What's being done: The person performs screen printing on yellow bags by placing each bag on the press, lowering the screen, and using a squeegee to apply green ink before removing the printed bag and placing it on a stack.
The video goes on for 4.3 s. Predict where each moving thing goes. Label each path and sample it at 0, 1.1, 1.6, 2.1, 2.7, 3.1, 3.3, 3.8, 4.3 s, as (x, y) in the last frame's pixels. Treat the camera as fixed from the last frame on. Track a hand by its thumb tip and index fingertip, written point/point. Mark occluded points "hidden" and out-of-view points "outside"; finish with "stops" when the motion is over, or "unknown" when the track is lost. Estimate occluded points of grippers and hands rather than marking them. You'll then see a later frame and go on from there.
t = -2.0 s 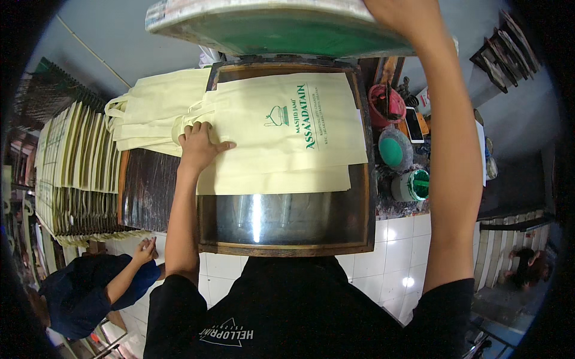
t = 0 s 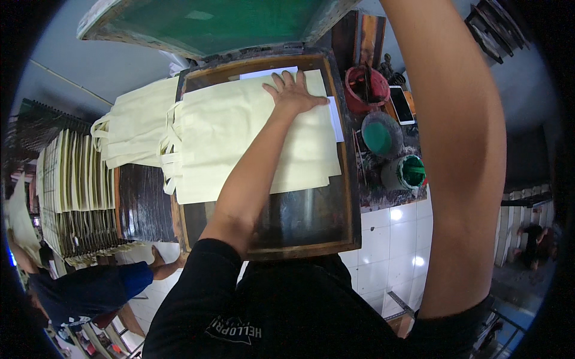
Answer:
screen printing frame with green mesh: (220, 16) (266, 126) (265, 128) (261, 128) (261, 128) (261, 128) (261, 128) (222, 76) (247, 16)
metal squeegee: hidden (262, 186) (251, 66) (243, 74) (251, 119) (259, 184) (264, 187) (198, 28) hidden
yellow tote bag: (259, 130) (182, 142) (182, 142) (182, 142) (182, 142) (182, 142) (182, 142) (182, 142) (249, 132)
left hand: (329, 100)/(299, 71) (266, 212)/(271, 218) (256, 215)/(268, 216) (226, 80)/(222, 69) (233, 121)/(229, 115) (236, 187)/(234, 181) (238, 214)/(208, 179) (190, 136)/(166, 119) (190, 149)/(183, 148)
right hand: outside (275, 188)/(292, 179) (262, 70)/(271, 57) (256, 81)/(278, 66) (264, 126)/(285, 112) (274, 187)/(291, 174) (287, 194)/(290, 185) (266, 32)/(279, 19) outside

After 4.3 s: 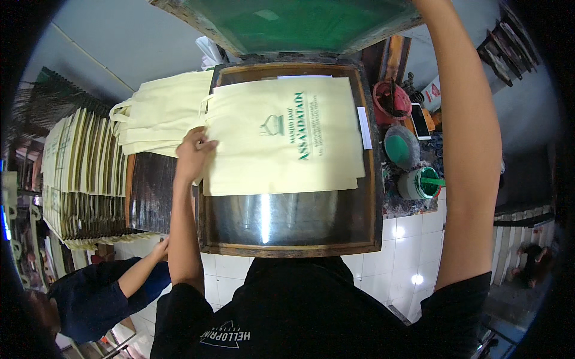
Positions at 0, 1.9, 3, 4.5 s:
screen printing frame with green mesh: (292, 20) (289, 19) (292, 126) (297, 128)
metal squeegee: hidden hidden (291, 176) (278, 76)
yellow tote bag: (283, 130) (54, 147) (54, 147) hidden
yellow tote bag: (279, 188) (289, 130) (212, 138) (212, 138)
left hand: (217, 143)/(208, 142) (353, 88)/(329, 67) (289, 212)/(294, 216) (256, 83)/(251, 78)
right hand: outside outside (308, 178)/(314, 176) (287, 88)/(305, 81)

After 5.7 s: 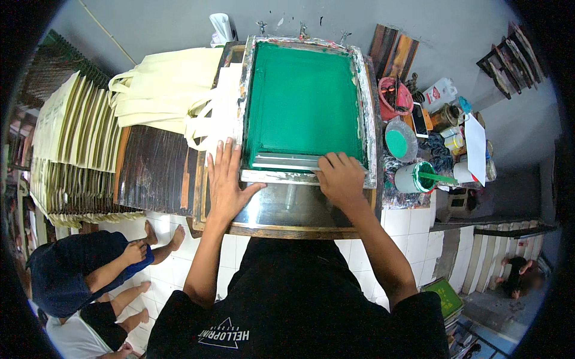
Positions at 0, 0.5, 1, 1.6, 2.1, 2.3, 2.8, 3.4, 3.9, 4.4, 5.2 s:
screen printing frame with green mesh: (305, 108) (295, 49) outside outside outside outside outside outside outside outside outside
metal squeegee: (301, 162) outside outside outside outside outside outside hidden hidden hidden hidden
yellow tote bag: (226, 103) (226, 103) (289, 105) hidden hidden hidden hidden hidden hidden hidden hidden
yellow tote bag: hidden (285, 162) (285, 162) (287, 113) (298, 128) (281, 123) (289, 120) (274, 122) (163, 145) (272, 104) (290, 118)
left hand: (263, 186)/(237, 144) (235, 83)/(209, 63) (232, 123)/(217, 119) (295, 108)/(285, 88) (335, 90)/(339, 74) (316, 84)/(316, 77) (350, 109)/(341, 84) (337, 78)/(335, 71) (54, 129)/(56, 116) (322, 22)/(319, 17) (357, 111)/(338, 79)
right hand: (318, 172)/(324, 164) (368, 20)/(375, 7) outside outside outside outside outside outside outside outside outside

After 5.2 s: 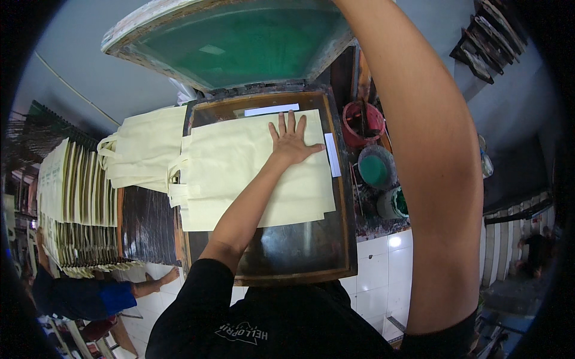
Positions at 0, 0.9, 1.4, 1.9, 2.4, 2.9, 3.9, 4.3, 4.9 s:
screen printing frame with green mesh: (238, 45) (243, 49) (254, 152) (264, 157) (266, 160) (260, 163) (260, 163) (260, 163) (217, 86)
metal squeegee: hidden hidden (245, 170) (261, 196) (257, 145) (254, 97) (255, 184) (264, 219) (226, 58)
yellow tote bag: (261, 166) (262, 165) (186, 177) stops
left hand: (324, 148)/(301, 117) (330, 148)/(303, 113) (249, 227)/(258, 235) (264, 237)/(270, 244) (265, 242)/(271, 248) (249, 220)/(258, 219) (237, 188)/(234, 180) (241, 240)/(219, 207) (193, 179)/(177, 156)
right hand: outside outside (272, 185)/(280, 174) (272, 202)/(289, 195) (268, 150)/(279, 141) (257, 103)/(271, 89) (263, 191)/(285, 178) (280, 222)/(285, 215) (244, 39)/(267, 35)

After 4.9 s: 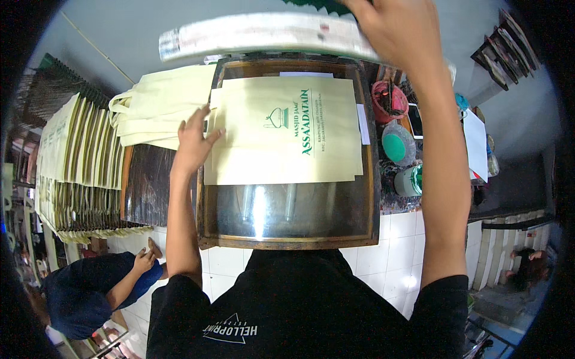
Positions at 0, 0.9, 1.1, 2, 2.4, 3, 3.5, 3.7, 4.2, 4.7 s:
screen printing frame with green mesh: (274, 36) (293, 19) (295, 18) (284, 19) (295, 107) (298, 118) (299, 124) stops
metal squeegee: (314, 4) hidden hidden hidden (295, 124) (293, 174) (298, 80) (294, 60) (278, 68) (302, 94)
yellow tote bag: (283, 180) (288, 134) (282, 135) (289, 127) (220, 120) stops
left hand: (223, 131)/(207, 106) (291, 120)/(276, 93) (346, 116)/(330, 89) (359, 100)/(333, 71) (283, 181)/(293, 187) (292, 201)/(296, 207) (290, 204)/(297, 207) (278, 203)/(291, 205) (255, 217)/(260, 227) (258, 160)/(255, 156)
right hand: outside outside outside outside (318, 137)/(330, 130) (309, 178)/(318, 173) (308, 85)/(313, 77) (304, 65)/(310, 60) (282, 75)/(293, 63) (317, 93)/(326, 85)

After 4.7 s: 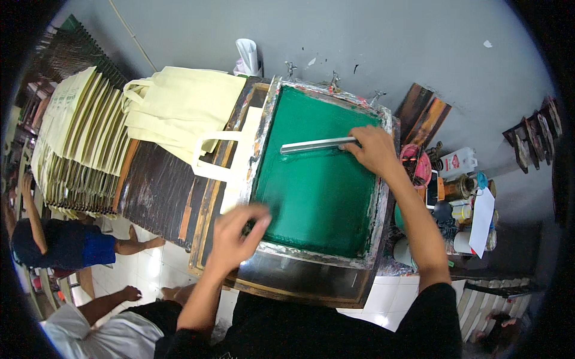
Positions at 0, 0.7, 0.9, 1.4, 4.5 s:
metal squeegee: (328, 144) (322, 110) (320, 130) (309, 183) hidden
bunch of yellow tote bags: (184, 112) (184, 112) (184, 112) (184, 112) (155, 119)
left hand: (267, 219)/(264, 214) (311, 106)/(306, 98) (308, 126)/(302, 118) (292, 182)/(285, 173) (172, 153)/(181, 130)
right hand: (344, 147)/(356, 140) (331, 122)/(352, 116) (331, 140)/(354, 135) (321, 193)/(345, 187) unknown

